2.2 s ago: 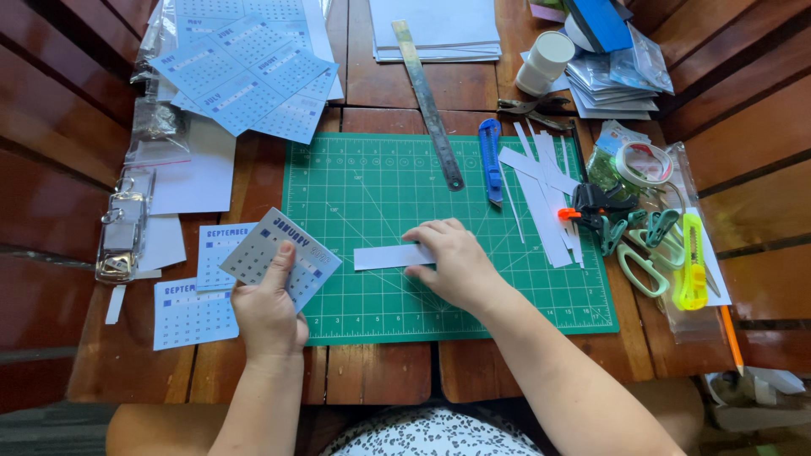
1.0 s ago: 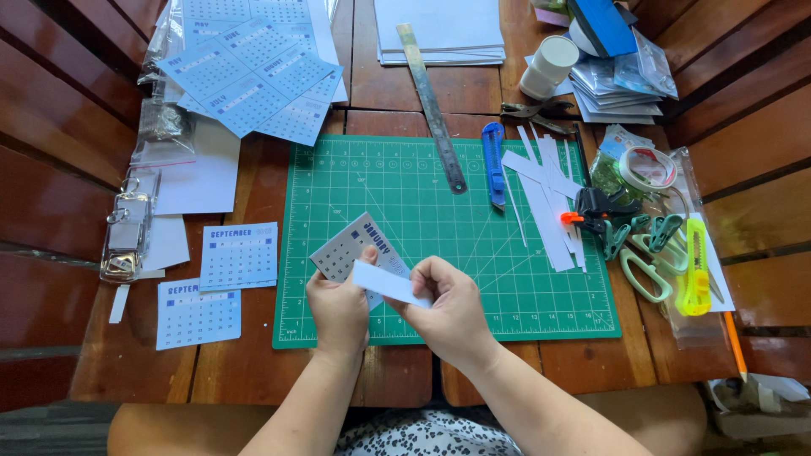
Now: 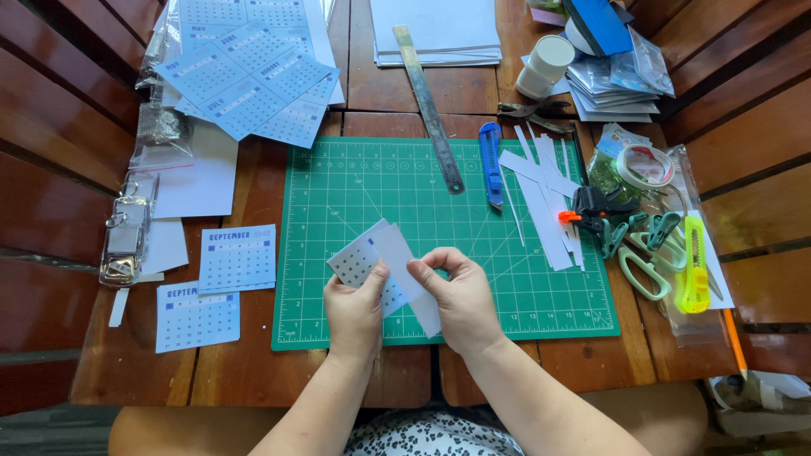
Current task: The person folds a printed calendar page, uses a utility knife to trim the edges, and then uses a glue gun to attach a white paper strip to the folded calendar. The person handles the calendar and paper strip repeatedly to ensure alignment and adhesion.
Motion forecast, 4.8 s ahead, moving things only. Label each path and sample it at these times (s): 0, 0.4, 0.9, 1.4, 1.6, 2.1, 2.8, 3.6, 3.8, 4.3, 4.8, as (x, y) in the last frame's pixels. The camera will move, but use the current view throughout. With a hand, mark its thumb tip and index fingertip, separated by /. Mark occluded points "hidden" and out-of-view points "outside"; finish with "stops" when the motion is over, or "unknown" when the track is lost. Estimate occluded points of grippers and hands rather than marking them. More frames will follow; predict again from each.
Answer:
stack of blue calendar cards: (375, 267) (376, 269) (376, 269) (377, 271) (376, 272) (366, 268) (346, 262) (341, 259) (349, 262) (367, 269) (371, 273)
wide white paper strip: (409, 279) (410, 278) (409, 275) (405, 271) (404, 271) (401, 273) (388, 266) (384, 267) (378, 260) (395, 267) (400, 273)
left hand: (389, 261)/(380, 256) (396, 263)/(387, 254) (391, 259)/(386, 256) (392, 258)/(384, 256) (392, 258)/(385, 255) (381, 259)/(373, 254) (359, 250)/(355, 249) (359, 250)/(354, 247) (357, 250)/(354, 245) (383, 263)/(377, 251) (393, 271)/(389, 261)
right hand: (407, 260)/(417, 265) (405, 259)/(419, 267) (400, 258)/(407, 247) (400, 262)/(407, 243) (401, 260)/(406, 243) (403, 265)/(406, 250) (401, 271)/(406, 256) (402, 285)/(401, 273) (401, 294)/(402, 281) (415, 292)/(404, 279) (398, 295)/(404, 266)

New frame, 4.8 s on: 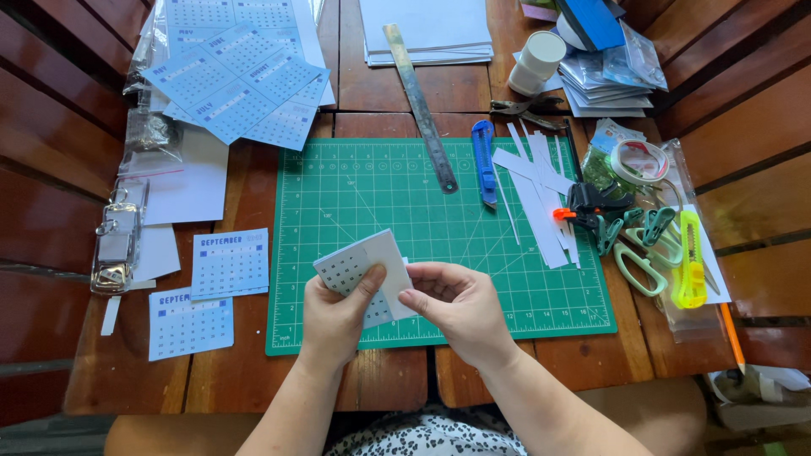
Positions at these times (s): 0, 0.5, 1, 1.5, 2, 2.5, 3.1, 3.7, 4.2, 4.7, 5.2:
stack of blue calendar cards: (364, 276) (361, 277) (357, 274) (354, 275) (356, 278) (355, 279) (378, 286) (383, 290) (359, 285) (352, 288) (361, 286)
wide white paper strip: (393, 275) (390, 273) (384, 269) (379, 269) (382, 274) (380, 274) (404, 280) (409, 285) (385, 279) (375, 278) (384, 277)
left hand: (386, 274)/(382, 264) (380, 271)/(379, 260) (376, 269)/(372, 259) (370, 268)/(364, 257) (372, 275)/(365, 263) (370, 273)/(361, 261) (396, 280)/(385, 266) (411, 303)/(401, 270) (379, 291)/(374, 264) (371, 291)/(364, 268) (374, 286)/(377, 266)
right hand: (391, 297)/(397, 268) (396, 293)/(407, 267) (396, 289)/(404, 271) (394, 287)/(400, 274) (391, 292)/(399, 282) (388, 293)/(398, 284) (401, 282)/(402, 283) (409, 282)/(414, 287) (408, 319)/(411, 290) (397, 312)/(396, 297) (400, 306)/(405, 307)

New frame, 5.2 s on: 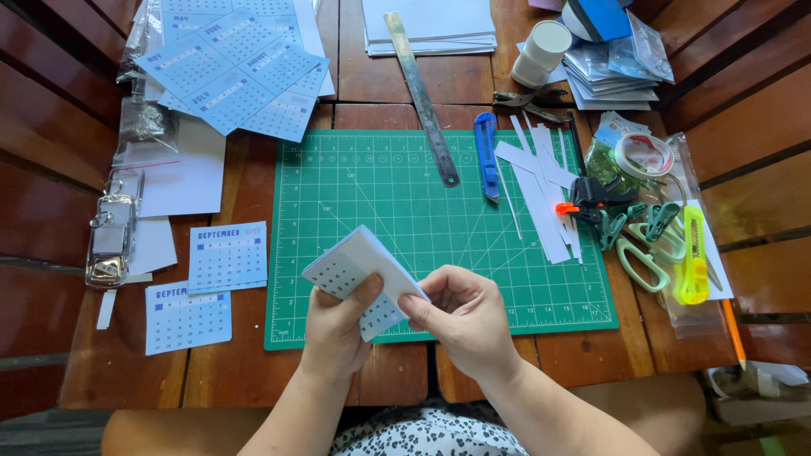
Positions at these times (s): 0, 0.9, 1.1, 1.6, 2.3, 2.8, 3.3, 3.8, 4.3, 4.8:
stack of blue calendar cards: (362, 280) (398, 311) (406, 317) (372, 286) (327, 264) (322, 264) (313, 275) (313, 320) (312, 310) (311, 298)
wide white paper strip: (385, 271) (425, 309) (432, 317) (397, 280) (346, 253) (338, 251) (340, 264) (347, 315) (345, 307) (343, 296)
black and orange bar clamp: (589, 198) (589, 198) (589, 198) (589, 198) (587, 195) (617, 173) (555, 232) (495, 280) (489, 281) (497, 265)
left hand: (376, 280)/(378, 260) (417, 309)/(421, 292) (426, 316)/(429, 299) (386, 284)/(386, 265) (334, 258)/(339, 239) (329, 257)/(338, 238) (327, 278)/(312, 257) (334, 323)/(331, 310) (332, 312)/(331, 302) (331, 300)/(321, 289)
right hand: (402, 301)/(407, 301) (417, 277)/(406, 267) (418, 279)/(415, 275) (614, 213)/(608, 201) (611, 207)/(584, 174) (627, 191)/(610, 145) (572, 255)/(525, 206) (553, 292)/(469, 246) (516, 293)/(466, 249) (529, 270)/(498, 217)

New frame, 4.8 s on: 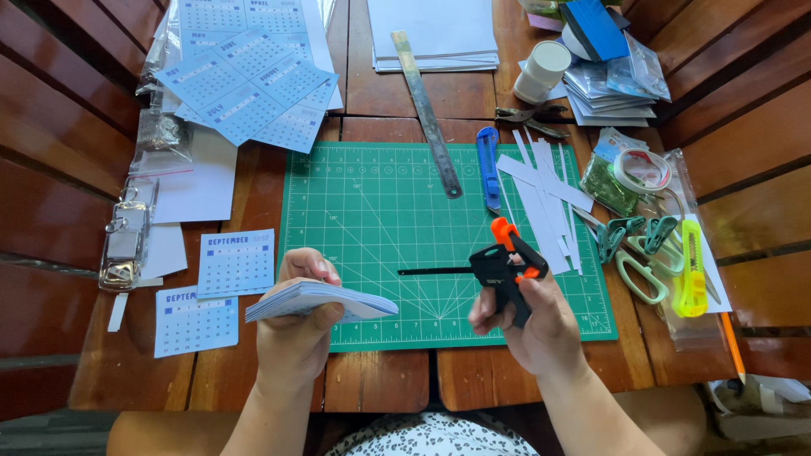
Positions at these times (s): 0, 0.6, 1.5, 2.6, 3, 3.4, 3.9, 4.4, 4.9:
stack of blue calendar cards: (319, 301) (408, 335) (418, 324) (430, 318) (425, 315) (415, 315) (410, 303) (409, 288) (396, 275)
wide white paper strip: (350, 300) (433, 345) (442, 326) (454, 320) (451, 318) (441, 317) (436, 303) (433, 288) (418, 273)
black and orange bar clamp: (498, 271) (513, 274) (515, 289) (505, 285) (501, 280) (491, 279) (479, 264) (466, 245) (434, 224)
left hand: (338, 304)/(329, 293) (427, 346)/(437, 291) (438, 328)/(427, 327) (447, 322)/(441, 323) (446, 320)/(438, 312) (437, 320)/(431, 307) (430, 308)/(419, 299) (432, 297)/(426, 284) (417, 278)/(408, 271)
right hand: (530, 279)/(500, 227) (542, 277)/(529, 264) (536, 292)/(496, 274) (524, 287)/(533, 289) (524, 281)/(517, 283) (523, 274)/(493, 279) (505, 265)/(470, 263) (494, 245)/(475, 252) (470, 215)/(460, 215)

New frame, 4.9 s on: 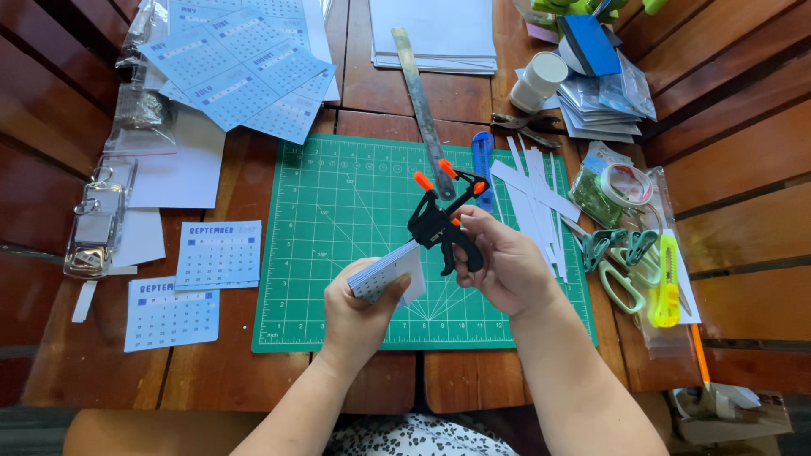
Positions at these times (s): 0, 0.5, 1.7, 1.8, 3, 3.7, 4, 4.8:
stack of blue calendar cards: (388, 275) (390, 274) (392, 281) (391, 281) (348, 271) (354, 273) stops
wide white paper strip: (411, 274) (413, 273) (414, 280) (413, 280) (372, 260) (379, 262) stops
black and orange bar clamp: (435, 225) (441, 227) (451, 232) (450, 233) (451, 242) stops
left hand: (409, 278)/(400, 271) (404, 279)/(399, 277) (406, 283)/(402, 286) (407, 283)/(403, 287) (371, 263)/(345, 253) (382, 268)/(364, 254) (384, 271)/(368, 255) (387, 269)/(378, 252)
right hand: (465, 219)/(454, 217) (459, 222)/(453, 226) (467, 228)/(470, 225) (467, 227)/(466, 223) (435, 247)/(433, 230) (381, 299)/(391, 264) (395, 295)/(399, 269) (397, 296)/(402, 270)

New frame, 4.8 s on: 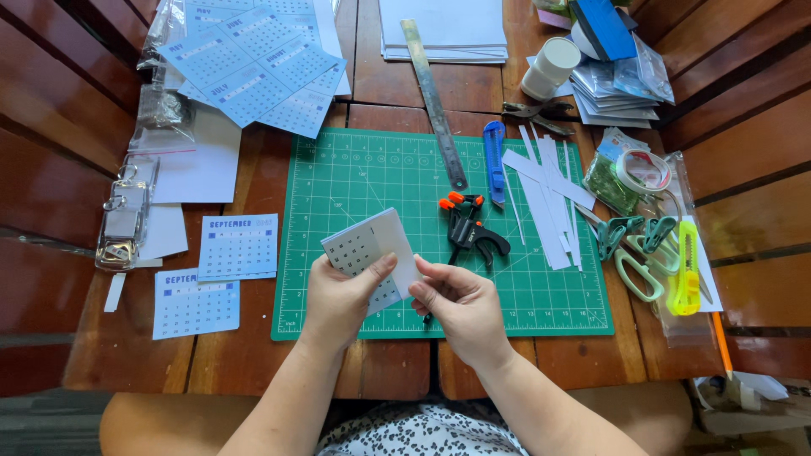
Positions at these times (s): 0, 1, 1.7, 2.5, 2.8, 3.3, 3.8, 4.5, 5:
stack of blue calendar cards: (371, 260) (344, 273) (399, 289) (398, 290) (394, 289) (387, 286) (394, 287) stops
wide white paper strip: (398, 253) (368, 270) (424, 290) (422, 290) stops
black and orange bar clamp: (466, 233) (485, 246) (485, 237) stops
left hand: (400, 260)/(391, 244) (358, 279)/(348, 238) (415, 293)/(412, 282) (408, 275)/(405, 262) (409, 283)/(407, 266) (403, 277)/(403, 260) (401, 267)/(407, 264) (409, 272)/(407, 268) (410, 271)/(407, 270)
right hand: (410, 287)/(415, 261) (492, 262)/(484, 250) (414, 277)/(409, 266) (411, 277)/(412, 275) (408, 273)/(410, 259) (426, 269)/(424, 246) (424, 270)/(429, 244) (427, 269)/(429, 251) (421, 270)/(423, 249)

